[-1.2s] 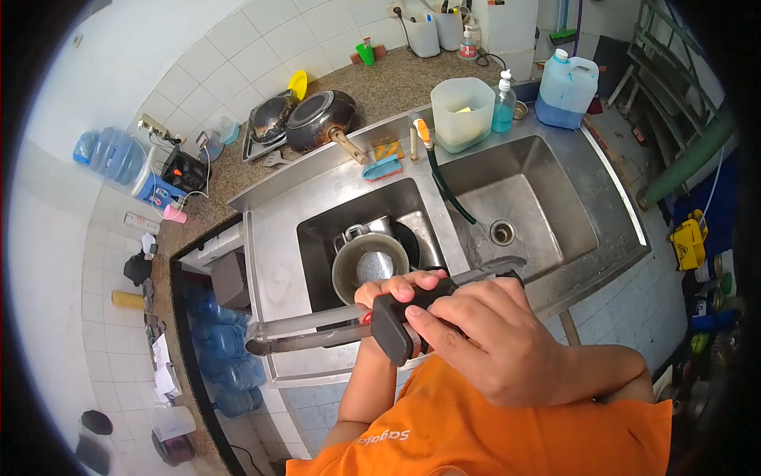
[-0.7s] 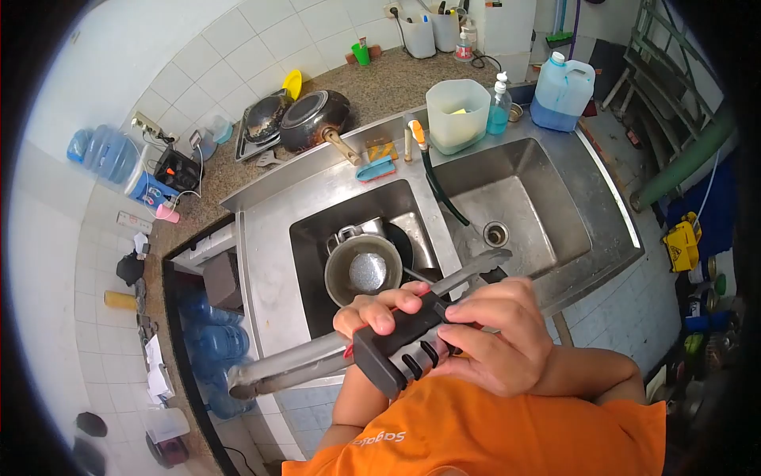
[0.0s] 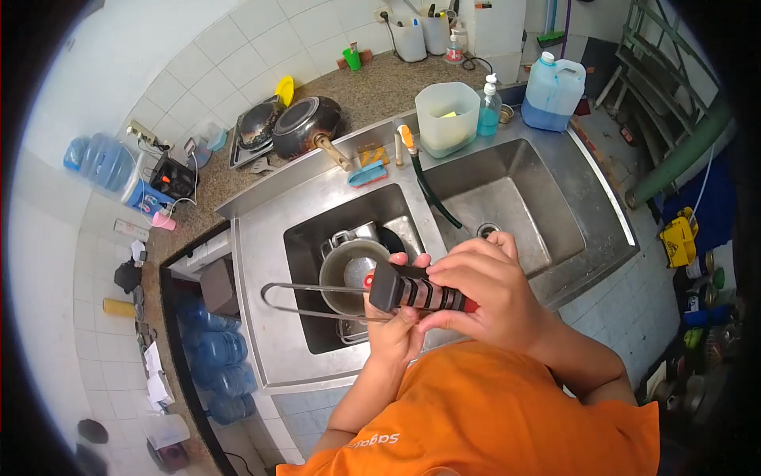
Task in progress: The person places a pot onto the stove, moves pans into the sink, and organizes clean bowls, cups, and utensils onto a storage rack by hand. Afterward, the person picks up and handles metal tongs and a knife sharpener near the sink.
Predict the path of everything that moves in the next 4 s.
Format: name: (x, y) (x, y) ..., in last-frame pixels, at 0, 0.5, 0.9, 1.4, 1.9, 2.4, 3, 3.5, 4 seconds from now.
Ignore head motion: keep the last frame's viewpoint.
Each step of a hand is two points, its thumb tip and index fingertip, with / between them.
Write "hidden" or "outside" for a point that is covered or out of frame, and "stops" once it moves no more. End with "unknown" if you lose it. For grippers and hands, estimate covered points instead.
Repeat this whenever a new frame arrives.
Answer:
metal tongs: (351, 303) (371, 292) (367, 282) (386, 237) (337, 265) (329, 271) (534, 285) (682, 330) (720, 308)
black and red knife sharpener: (419, 293) (450, 276) (443, 267) (451, 231) (455, 8) (428, 16) (428, 16) hidden hidden
left hand: (410, 310)/(388, 261) (434, 284)/(413, 247) (429, 266)/(408, 243) (390, 214)/(383, 212) (321, 251)/(324, 248) (346, 254)/(337, 259) (552, 306)/(546, 295) (681, 348)/(677, 334) (724, 307)/(719, 308)
right hand: (429, 327)/(441, 280) (449, 267)/(443, 255) (452, 287)/(436, 230) (460, 228)/(459, 214) (431, 4)/(448, 7) (412, 50)/(410, 44) unknown

